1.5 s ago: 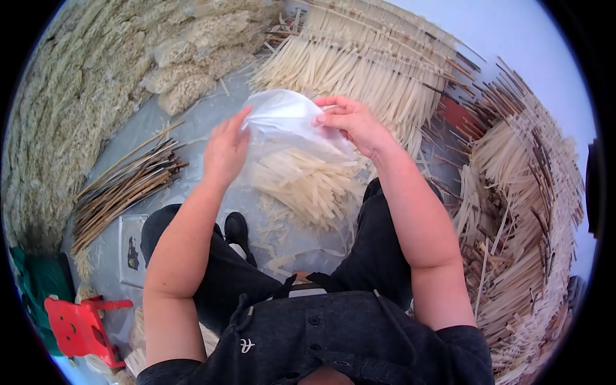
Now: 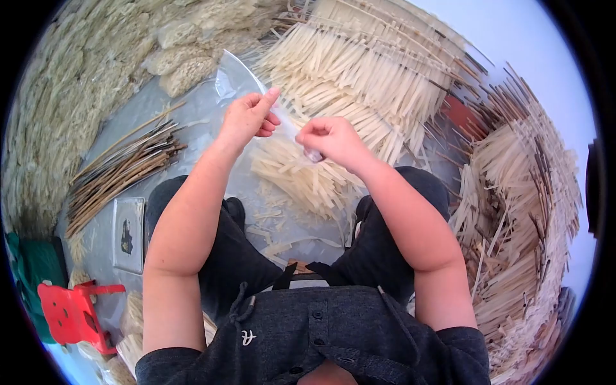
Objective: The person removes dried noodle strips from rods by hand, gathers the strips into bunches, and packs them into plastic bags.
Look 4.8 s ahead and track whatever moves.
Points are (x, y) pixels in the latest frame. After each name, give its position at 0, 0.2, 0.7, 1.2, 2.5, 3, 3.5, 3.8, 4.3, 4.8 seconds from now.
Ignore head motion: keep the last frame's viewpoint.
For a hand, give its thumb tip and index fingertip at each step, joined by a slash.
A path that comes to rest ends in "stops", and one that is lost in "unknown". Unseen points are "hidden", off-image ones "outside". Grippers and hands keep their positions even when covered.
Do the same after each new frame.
clear plastic zip bag: (265, 111) (268, 104) (290, 102) (295, 108) (318, 129) (303, 128) (291, 167) (288, 159) (288, 151) (192, 115)
left hand: (275, 88)/(276, 110) (306, 115)/(307, 147) (312, 125)/(318, 131) (295, 123)/(302, 123) (314, 201)/(310, 209) (304, 166)/(294, 166) (307, 137)/(302, 134) (265, 102)/(263, 100) (277, 127)/(282, 119) (168, 56)/(178, 42)
right hand: (297, 142)/(300, 145) (318, 111)/(316, 114) (323, 105)/(320, 108) (316, 115)/(309, 116) (382, 84)/(379, 82) (352, 88)/(354, 93) (314, 116)/(320, 118) (333, 120)/(338, 121) (301, 143)/(296, 116) (214, 113)/(207, 80)

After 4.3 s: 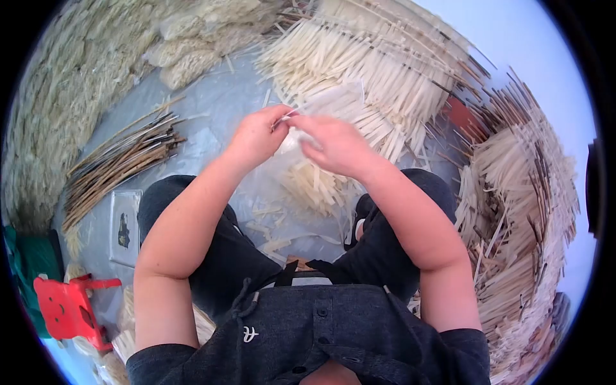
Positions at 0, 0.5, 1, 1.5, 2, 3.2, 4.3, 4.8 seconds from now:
clear plastic zip bag: (294, 146) (198, 106) (233, 147) (214, 150) (209, 155) (204, 162) (204, 152) (204, 152)
bunch of dried noodle strips: hidden hidden hidden (280, 162) (280, 167) (279, 169) (266, 166) (252, 165)
left hand: (284, 121)/(290, 113) (177, 43)/(187, 30) (228, 140)/(233, 139) (211, 171)/(214, 168) (206, 179)/(209, 177) (204, 185)/(205, 182) (246, 165)/(248, 165) (227, 148)/(248, 151)
right hand: (309, 137)/(305, 110) (219, 104)/(214, 71) (275, 166)/(273, 164) (298, 155)/(298, 150) (283, 183)/(286, 155) (287, 177)/(277, 159) (270, 177)/(268, 163) (263, 184)/(260, 158)

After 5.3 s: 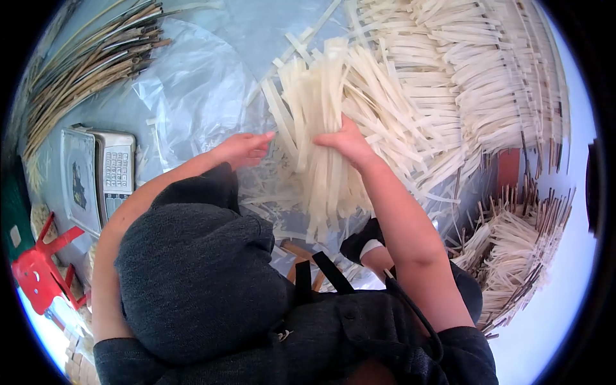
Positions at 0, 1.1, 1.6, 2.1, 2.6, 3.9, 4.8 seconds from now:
bunch of dried noodle strips: (322, 140) (276, 144) (276, 148) (271, 144) (298, 136) (483, 141) (346, 153)
left hand: (267, 129)/(266, 138) (277, 141)/(274, 127) (267, 137)/(265, 126) (270, 117)/(281, 123) (306, 129)/(303, 113) (253, 184)/(255, 174) (193, 160)/(196, 149)
right hand: (318, 138)/(318, 112) (297, 68)/(283, 80) (305, 135)/(308, 137) (250, 164)/(277, 125) (280, 141)/(296, 108) (507, 118)/(522, 106) (341, 173)/(351, 147)

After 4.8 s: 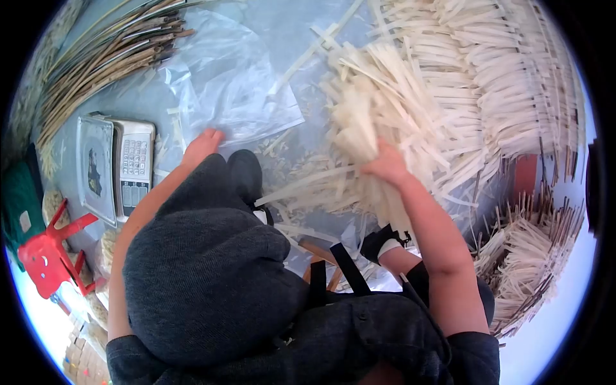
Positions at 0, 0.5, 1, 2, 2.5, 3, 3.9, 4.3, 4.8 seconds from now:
clear plastic zip bag: (229, 85) (235, 80) (243, 79) (226, 73) (218, 78) (228, 104) (224, 104) (224, 106) (225, 100)
bunch of dried noodle strips: (371, 149) (360, 155) (311, 140) (249, 130) (246, 129) (244, 149) (271, 156) stops
bunch of dried noodle strips: hidden hidden hidden hidden hidden (414, 96) (405, 87) (408, 89) (449, 95)
left hand: (215, 150)/(218, 139) (257, 132)/(249, 137) (273, 143)/(279, 134) (238, 145)/(258, 139) (258, 126)/(265, 129) (258, 134)/(262, 124) (261, 135)/(264, 128) (261, 134)/(264, 127) (288, 119)/(295, 93)
right hand: (365, 169)/(376, 144) (351, 177)/(350, 137) (293, 153)/(300, 127) (231, 134)/(225, 116) (231, 146)/(228, 116) (231, 163)/(222, 138) (403, 103)/(423, 83) (409, 103)/(418, 91) (450, 107)/(454, 88)

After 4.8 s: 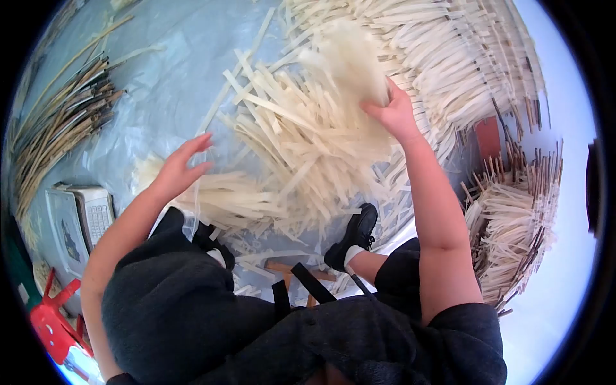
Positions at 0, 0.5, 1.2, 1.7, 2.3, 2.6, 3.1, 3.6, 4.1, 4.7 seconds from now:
clear plastic zip bag: (149, 164) (149, 164) (148, 177) (139, 175) (132, 180) (122, 169) (123, 177) (156, 173) stops
bunch of dried noodle strips: (364, 91) (281, 139) (482, 89) (320, 119) (203, 191) (207, 185) (178, 183) (201, 168) (212, 176) (204, 170)
loose bunch of dried noodle strips: (298, 140) (298, 140) (298, 140) (298, 140) (298, 140) (298, 140) (298, 140) (298, 140) (298, 125) (298, 124)
left hand: (207, 165)/(209, 137) (272, 159)/(280, 140) (203, 191)/(200, 179) (186, 184)/(187, 173) (165, 180)/(172, 170) (141, 175)/(144, 165) (172, 187)/(183, 172) (184, 193)/(188, 182) (219, 182)/(220, 164) (223, 145)/(228, 135)
right hand: (365, 103)/(367, 82) (298, 156)/(293, 118) (477, 75)/(493, 65) (322, 153)/(333, 108) (200, 207)/(195, 178) (207, 195)/(205, 168) (168, 208)/(167, 203) (193, 192)/(194, 186) (259, 154)/(263, 150) (287, 148)/(290, 129)

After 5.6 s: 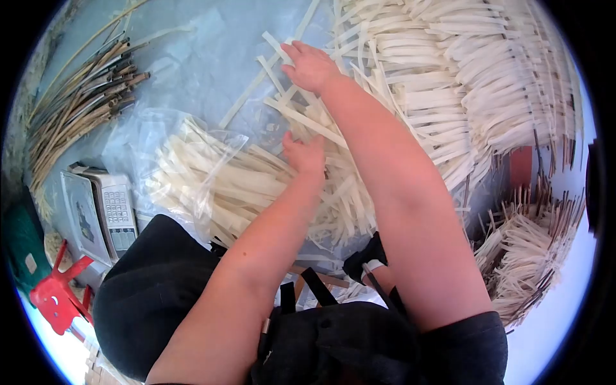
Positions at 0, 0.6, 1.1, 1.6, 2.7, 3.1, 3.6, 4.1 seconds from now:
loose bunch of dried noodle strips: (332, 140) (338, 147) (337, 151) (334, 153) (356, 168) (349, 162) (347, 160) (346, 179)
left hand: (320, 137)/(289, 134) (324, 141)/(300, 128) (322, 143)/(297, 128) (323, 148)/(297, 131) (298, 121)/(304, 121) (308, 121)/(312, 122) (335, 145)/(300, 137) (341, 152)/(299, 143)
right hand: (288, 58)/(287, 42) (286, 107)/(281, 94) (300, 72)/(332, 57) (277, 68)/(290, 66) (384, 151)/(386, 160) (361, 167)/(366, 169) (338, 169)/(347, 145) (310, 123)/(314, 107)

